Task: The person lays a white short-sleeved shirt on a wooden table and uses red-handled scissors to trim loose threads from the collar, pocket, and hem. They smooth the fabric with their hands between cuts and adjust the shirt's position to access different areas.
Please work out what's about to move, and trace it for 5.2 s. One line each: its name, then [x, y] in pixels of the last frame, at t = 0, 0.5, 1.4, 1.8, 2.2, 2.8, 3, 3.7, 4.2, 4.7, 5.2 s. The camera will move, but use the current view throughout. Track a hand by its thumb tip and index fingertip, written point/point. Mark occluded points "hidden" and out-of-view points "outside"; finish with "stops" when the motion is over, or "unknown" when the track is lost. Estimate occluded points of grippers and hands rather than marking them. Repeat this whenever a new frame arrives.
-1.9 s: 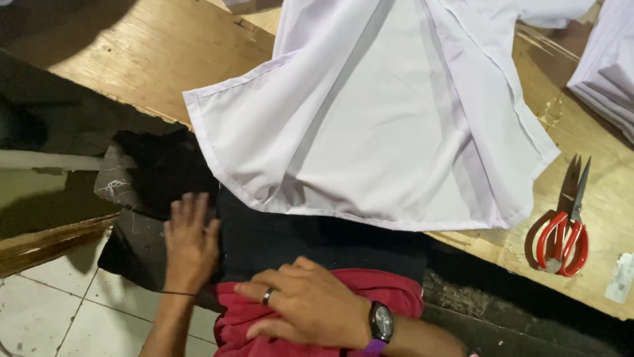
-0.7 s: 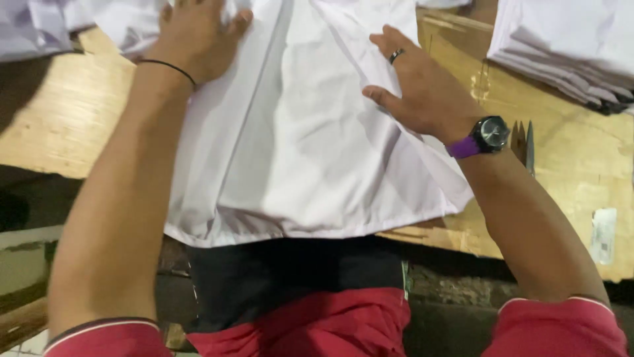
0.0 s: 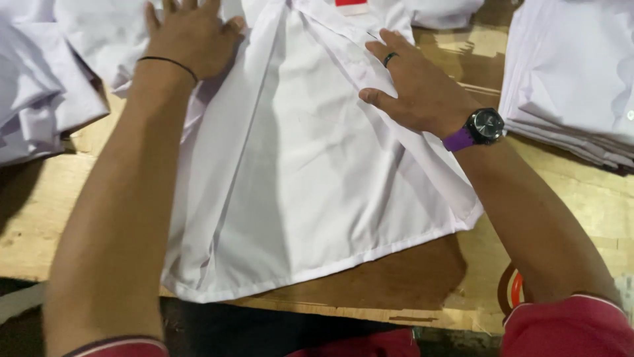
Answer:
white short-sleeved shirt: [312, 114] [306, 123] [307, 122] [314, 148] [314, 148] [314, 148] [314, 148] [314, 148] [314, 148] [314, 148] [316, 106]
left hand: [239, 21]/outside [417, 221]/[428, 196] [441, 207]/[439, 203] [475, 293]/[478, 278] [290, 343]/[287, 312] outside/[326, 330] [264, 313]/[259, 296] [263, 348]/[269, 312] [188, 329]/[188, 303] [199, 261]/[205, 227] [236, 183]/[212, 133]
right hand: [364, 94]/[371, 44] [490, 161]/[493, 155] [477, 172]/[475, 168] [509, 200]/[510, 178] [541, 284]/[563, 263] outside/[321, 342] [336, 300]/[365, 306] [343, 347]/[340, 311] [440, 342]/[431, 320] [451, 258]/[452, 233] [420, 167]/[428, 126]

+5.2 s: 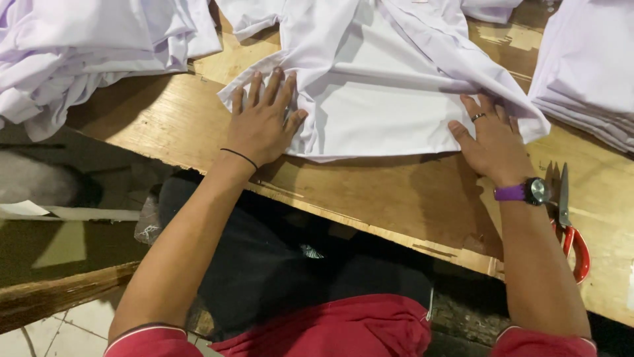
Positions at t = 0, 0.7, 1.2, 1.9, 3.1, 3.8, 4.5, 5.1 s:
white short-sleeved shirt: [376, 55] [398, 57] [396, 48] [378, 57] [354, 59] [359, 62] stops
red-handled scissors: [566, 224] [566, 224] [566, 224] hidden [313, 107] [327, 115] [333, 123] [332, 127]
left hand: [304, 109]/[292, 72] [286, 134]/[293, 104] [302, 145]/[304, 133] [313, 150]/[315, 148] [311, 141]/[309, 142] [311, 143]/[310, 144] [317, 152]/[312, 143] [314, 148]/[311, 150]
right hand: [453, 123]/[463, 95] [460, 124]/[472, 99] [587, 244]/[581, 242] unknown

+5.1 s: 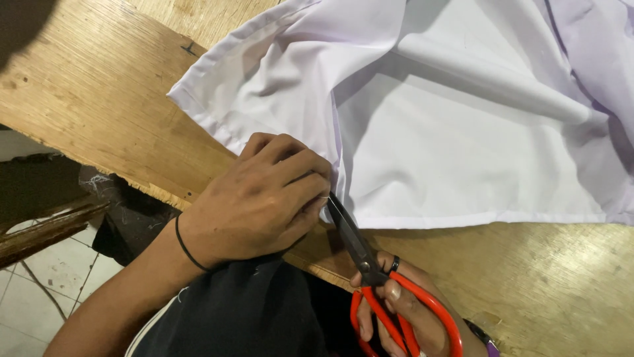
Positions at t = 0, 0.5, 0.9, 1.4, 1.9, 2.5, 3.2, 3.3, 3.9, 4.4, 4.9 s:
white short-sleeved shirt: [451, 74] [453, 72] [451, 73] [446, 74] [444, 74] [443, 74] [439, 69] [439, 69] [439, 69] [437, 64] [418, 55]
red-handled scissors: [374, 278] [374, 277] [397, 284] [384, 263] [379, 261] [380, 261] [388, 256] [386, 255] [389, 252] [446, 176] [450, 164]
left hand: [327, 194]/[320, 195] [323, 195]/[318, 194] [315, 191]/[310, 187] [313, 190]/[312, 191] [313, 190]/[311, 194] [314, 190]/[312, 193] [286, 178]/[288, 169] [267, 169]/[267, 158] [47, 189]/outside [296, 162]/[287, 99] [259, 138]/[209, 66]
right hand: [386, 279]/[352, 283] [395, 277]/[352, 280] [381, 310]/[382, 273] [390, 290]/[390, 243] [381, 286]/[386, 243] [387, 286]/[386, 245] [396, 284]/[398, 236] [396, 283]/[398, 232] [391, 283]/[397, 227] [430, 214]/[454, 157] [425, 197]/[467, 144]

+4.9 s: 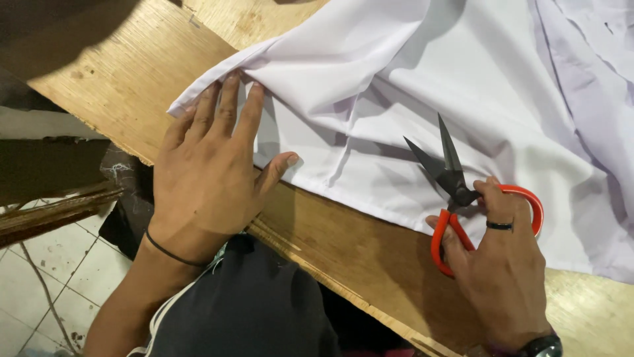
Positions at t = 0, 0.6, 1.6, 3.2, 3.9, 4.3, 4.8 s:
white short-sleeved shirt: [446, 99] [491, 95] [460, 79] [444, 88] [496, 107] [532, 122] [493, 100]
red-handled scissors: [462, 198] [432, 231] [627, 322] [617, 330] [617, 330] [617, 330] [617, 337]
left hand: [291, 153]/[257, 84] [324, 104]/[327, 43] [404, 165]/[445, 128] [213, 83]/[170, 29] [246, 118]/[226, 114] [341, 272]/[382, 236] [318, 252]/[350, 223]
right hand: [435, 226]/[479, 182] [414, 252]/[441, 214] [607, 334]/[626, 312] outside outside outside/[628, 245] [595, 319]/[613, 306]

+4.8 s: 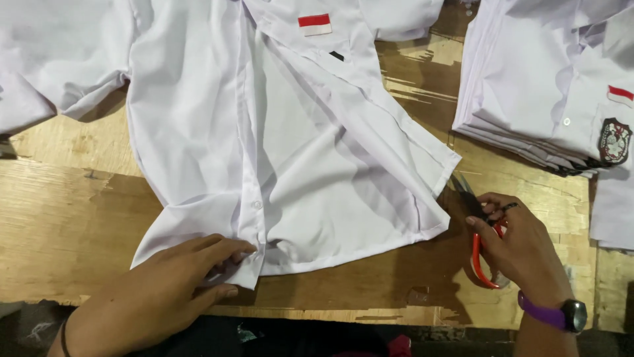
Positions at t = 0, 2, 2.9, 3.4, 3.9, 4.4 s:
white short-sleeved shirt: [272, 114] [270, 127] [270, 134] [271, 136] [273, 134] [278, 133]
red-handled scissors: [481, 223] [514, 241] stops
left hand: [232, 290]/[253, 251] [283, 305]/[300, 293] [194, 259]/[156, 247] [205, 263]/[177, 237] [187, 218]/[160, 192] [205, 247]/[184, 222]

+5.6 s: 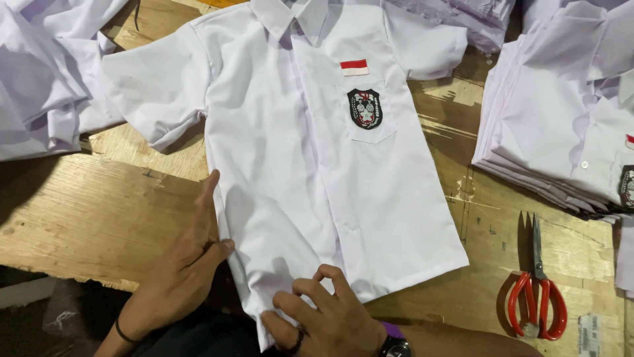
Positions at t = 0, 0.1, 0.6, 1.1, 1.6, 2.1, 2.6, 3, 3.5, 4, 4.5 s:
white short-sleeved shirt: [317, 159] [317, 158] [318, 157] [322, 160] [322, 158] [321, 155] [324, 157] [331, 160] [338, 166] [333, 166] [296, 171]
left hand: [228, 241]/[219, 178] [230, 236]/[242, 192] [234, 211]/[243, 199] [227, 173]/[229, 153] [211, 152]/[202, 120] [148, 141]/[133, 98] [162, 141]/[142, 167] [164, 148]/[159, 177] [107, 126]/[75, 121] [145, 108]/[130, 133] [103, 218]/[75, 234]
right hand: [273, 316]/[269, 315] [274, 320]/[265, 323] [270, 316]/[262, 327] [278, 320]/[291, 340] [278, 318]/[302, 335] [281, 319]/[290, 339] [293, 316]/[320, 347] [295, 325]/[316, 344] [322, 343]/[328, 346] [375, 236]/[393, 193] [378, 230]/[378, 180]

